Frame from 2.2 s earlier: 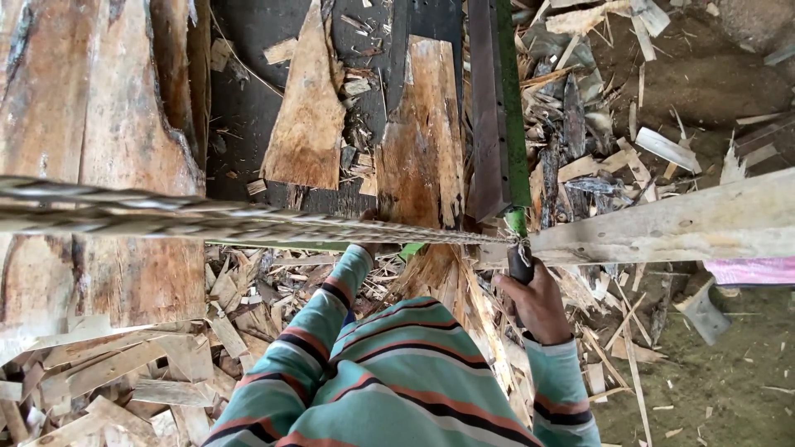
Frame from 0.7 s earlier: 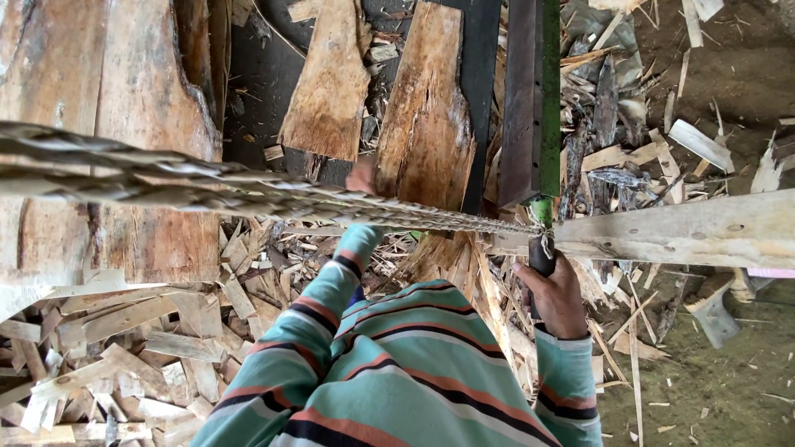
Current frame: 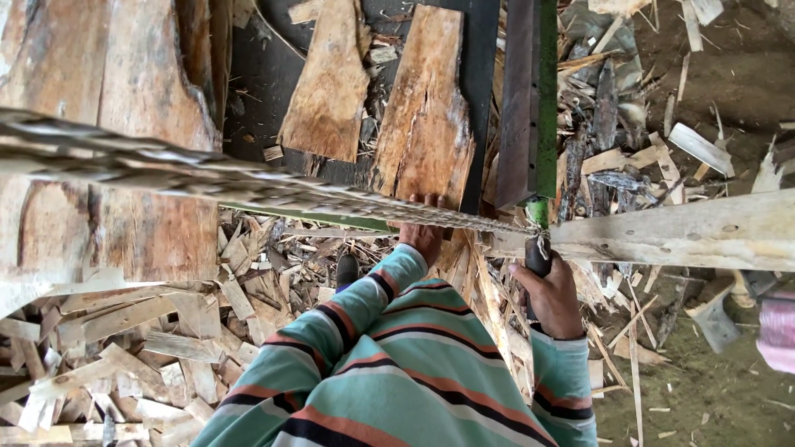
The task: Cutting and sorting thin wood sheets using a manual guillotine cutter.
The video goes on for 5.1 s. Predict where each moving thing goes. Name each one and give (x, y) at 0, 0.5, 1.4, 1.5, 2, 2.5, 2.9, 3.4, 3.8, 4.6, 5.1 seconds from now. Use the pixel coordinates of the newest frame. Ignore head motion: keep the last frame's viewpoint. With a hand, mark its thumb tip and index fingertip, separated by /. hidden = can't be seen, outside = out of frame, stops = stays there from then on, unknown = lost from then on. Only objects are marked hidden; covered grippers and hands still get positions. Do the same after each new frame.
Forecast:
green guillotine blade lever with black handle: (529, 118) (529, 118) (532, 115) (531, 116) (533, 116) (503, 135) (513, 116) (512, 115) (511, 115) (516, 115) (522, 117)
long notched wood veneer piece: (425, 114) (432, 118) (450, 105) (450, 114) (458, 123) (457, 122) (436, 114) (379, 175) (378, 150) (295, 100) (455, 117)
left hand: (438, 227)/(440, 199) (433, 234)/(436, 207) (404, 218)/(399, 189) (412, 222)/(399, 195) (414, 193)/(415, 189) (431, 180)/(427, 180) (413, 186)/(409, 183) (283, 172)/(286, 169) (330, 193)/(331, 149) (362, 173)/(351, 156) (433, 163)/(426, 160)
right hand: (512, 265)/(522, 264) (513, 270)/(522, 266) (513, 276)/(522, 269) (510, 277)/(522, 268) (513, 273)/(528, 257) (487, 280)/(489, 264) (494, 268)/(508, 268) (501, 272)/(500, 270) (500, 267)/(515, 258) (504, 267)/(517, 259) (505, 268)/(524, 245)

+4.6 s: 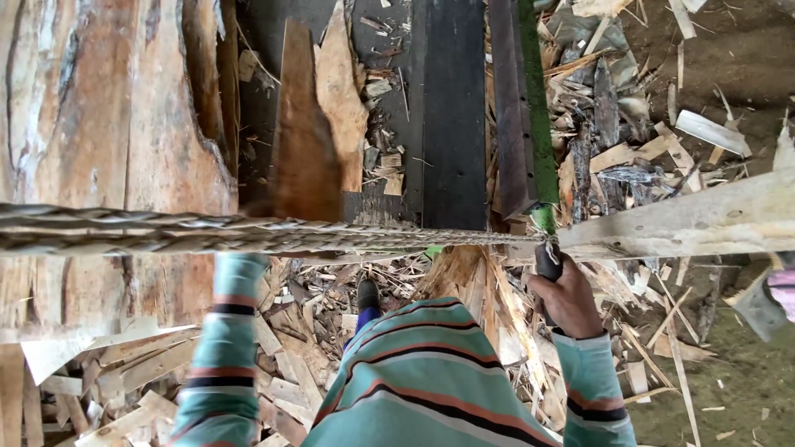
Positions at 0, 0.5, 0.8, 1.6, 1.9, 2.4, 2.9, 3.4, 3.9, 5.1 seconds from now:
green guillotine blade lever with black handle: (522, 124) (594, 136) (562, 144) (527, 137) (561, 139) (527, 120) (540, 61) (536, 121) (595, 121) outside
long notched wood veneer piece: (302, 134) (458, 130) (463, 123) (458, 123) (448, 126) (460, 125) (457, 123) (449, 110) (416, 126) (258, 205)
left hand: (373, 197)/(360, 181) (442, 177)/(434, 176) (449, 173)/(435, 166) (448, 177)/(433, 169) (440, 176)/(429, 170) (450, 164)/(438, 156) (448, 161)/(436, 152) (441, 166)/(432, 162) (411, 187)/(406, 180) (279, 289)/(300, 277)
right hand: (528, 277)/(541, 267) (530, 278)/(546, 252) (514, 281)/(532, 257) (496, 284)/(510, 270) (508, 277)/(526, 262) (520, 275)/(532, 260) (531, 267)/(547, 255) (500, 274)/(501, 268) (492, 271)/(511, 260) (329, 292)/(339, 275)

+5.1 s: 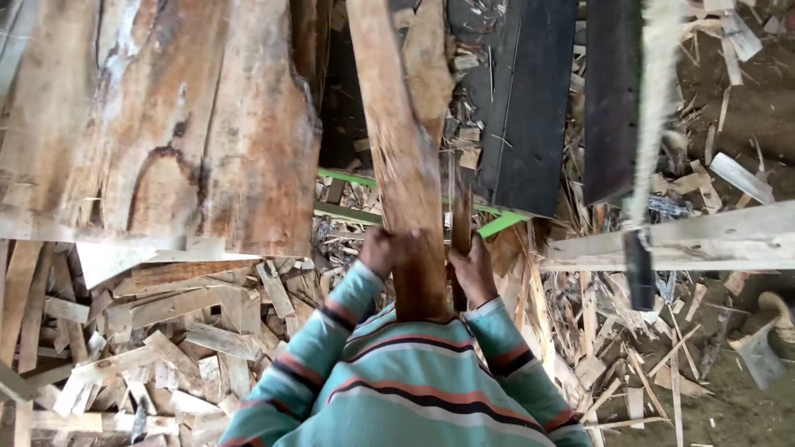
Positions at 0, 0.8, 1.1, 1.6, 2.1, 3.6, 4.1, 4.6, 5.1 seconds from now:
green guillotine blade lever with black handle: (615, 112) (615, 112) (615, 112) (615, 112) (615, 112) (687, 91) (671, 91) (610, 129) (664, 102)
long notched wood veneer piece: (404, 155) outside hidden hidden hidden hidden hidden hidden hidden
triangular wood veneer piece: (430, 75) (430, 75) (430, 75) (430, 75) (425, 91) (549, 140) (545, 141) (541, 150) (514, 154)
left hand: (409, 237)/(423, 231) (94, 132)/(119, 108) (180, 150)/(195, 128) (338, 269)/(338, 246) (286, 292)/(284, 273) (532, 164)/(517, 159) (537, 160)/(520, 159) (533, 159)/(511, 145) (488, 156)/(486, 143)
right hand: (449, 250)/(455, 237) (381, 190)/(390, 168) (389, 190)/(400, 172) (427, 195)/(445, 182) (409, 150)/(450, 131) (647, 248)/(661, 230) (660, 233)/(678, 209) (581, 246)/(603, 231) (633, 252)/(643, 237)

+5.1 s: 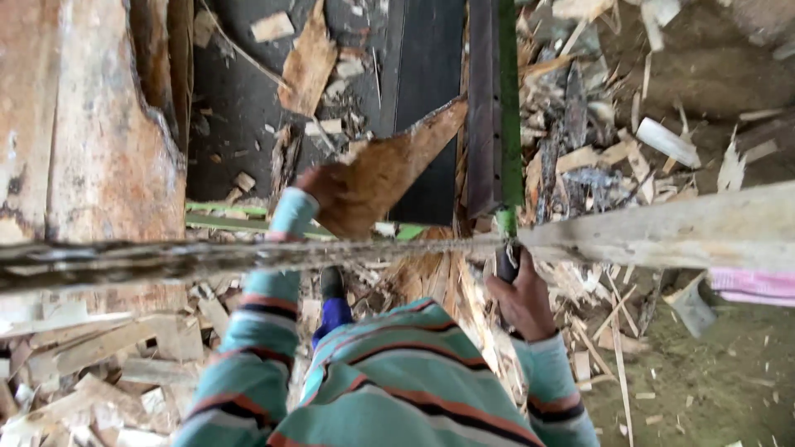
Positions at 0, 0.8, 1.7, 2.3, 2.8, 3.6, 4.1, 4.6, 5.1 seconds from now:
green guillotine blade lever with black handle: (494, 124) (477, 91) (509, 91) (521, 113) (507, 112) (481, 95) (378, 54) (317, 74) (317, 74)
triangular wood veneer piece: (388, 171) (367, 143) (376, 74) (446, 133) (440, 130) (365, 170) hidden hidden hidden
left hand: (347, 185)/(347, 168) (334, 133)/(344, 107) (318, 129)/(323, 119) (429, 163)/(410, 131) (427, 166)/(410, 128) (294, 165)/(306, 158) (38, 230)/outside (58, 298)/(5, 310) (58, 318)/(24, 315)
right hand: (487, 282)/(495, 264) (485, 265)/(511, 238) (491, 268)/(510, 251) (484, 262)/(507, 238) (501, 262)/(526, 229) (483, 273)/(508, 245) (476, 257)/(494, 244) unknown

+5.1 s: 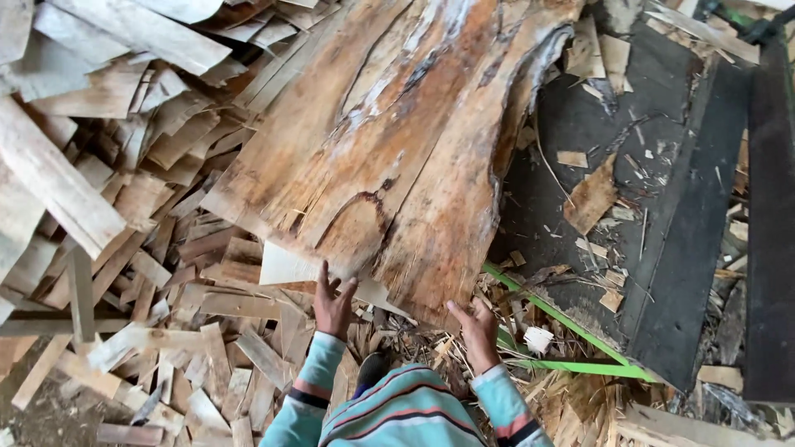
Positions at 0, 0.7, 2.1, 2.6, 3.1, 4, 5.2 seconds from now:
large wood veneer sheet with knot hole: (429, 143) (429, 143) (453, 139) (465, 145) (527, 175) (641, 277) (614, 237)
left hand: (357, 281)/(323, 260) (348, 255)/(307, 235) (329, 202)/(299, 184) (334, 180)/(338, 171) (493, 220)/(488, 218) (673, 412)/(657, 379) (578, 307)/(576, 279)
right hand: (452, 303)/(469, 296) (445, 321)/(475, 286) (456, 328)/(479, 305) (428, 322)/(465, 295) (428, 328)/(462, 296) (579, 438)/(570, 431) (673, 383)/(698, 386)

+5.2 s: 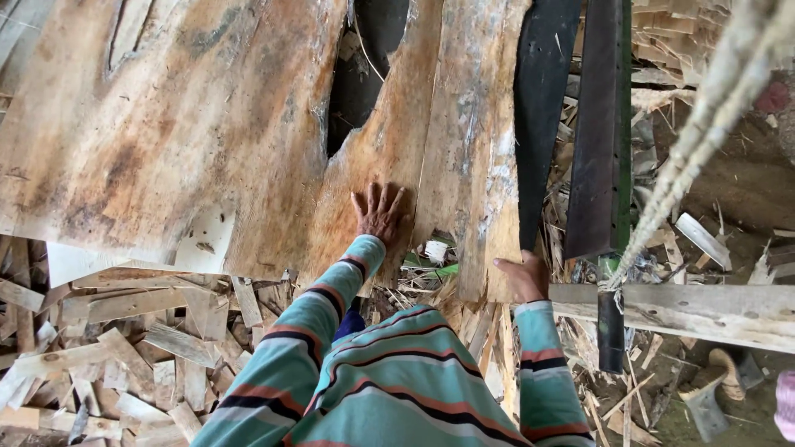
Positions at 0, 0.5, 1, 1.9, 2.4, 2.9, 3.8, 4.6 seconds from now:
large wood veneer sheet with knot hole: (416, 137) (421, 142) (420, 141) (438, 167) (436, 167) (414, 155) (407, 183) (365, 150)
wood veneer strip with grey-white streak: hidden hidden hidden hidden (481, 144) (489, 139) (591, 188) (467, 123)
left hand: (409, 216)/(402, 189) (407, 217)/(400, 188) (410, 216)/(404, 187) (439, 136)/(433, 112) (443, 112)/(441, 93) (434, 95)/(435, 77) (431, 87)/(431, 65) (385, 202)/(406, 211)
right hand: (498, 260)/(525, 255) (525, 255)/(549, 242) (504, 262)/(531, 248) (499, 155)/(529, 149) (494, 149)/(506, 158) (490, 164)/(509, 173) (612, 182)/(624, 189) (466, 246)/(495, 237)

